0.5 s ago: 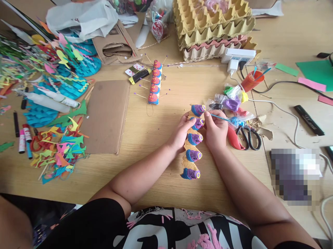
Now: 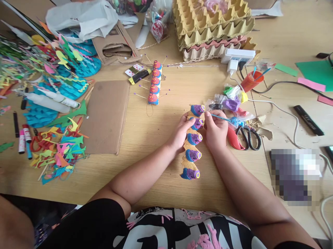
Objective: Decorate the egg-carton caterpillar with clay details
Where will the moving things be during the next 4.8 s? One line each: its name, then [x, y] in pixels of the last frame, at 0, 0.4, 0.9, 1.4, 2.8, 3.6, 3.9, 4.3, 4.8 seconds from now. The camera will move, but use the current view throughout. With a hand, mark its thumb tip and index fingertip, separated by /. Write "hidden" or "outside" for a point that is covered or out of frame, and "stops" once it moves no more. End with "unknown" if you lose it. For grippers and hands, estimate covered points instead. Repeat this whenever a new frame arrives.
purple and blue egg-carton caterpillar: [194, 140] [193, 139] [190, 136] [193, 132] [189, 134] stops
blue clay sculpting tool: [220, 118] [221, 117] [221, 117] [214, 122] hidden [217, 121] [213, 122] [213, 123] [207, 125]
left hand: [198, 117]/[197, 114] [195, 116]/[197, 113] [188, 113]/[196, 111] [189, 111]/[192, 113] [184, 112]/[181, 108] stops

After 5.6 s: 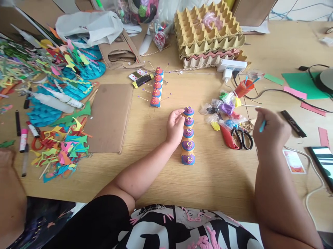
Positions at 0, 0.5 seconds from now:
blue clay sculpting tool: [262, 126] [255, 131]
right hand: [260, 114]/[255, 108] [246, 125]/[245, 123]

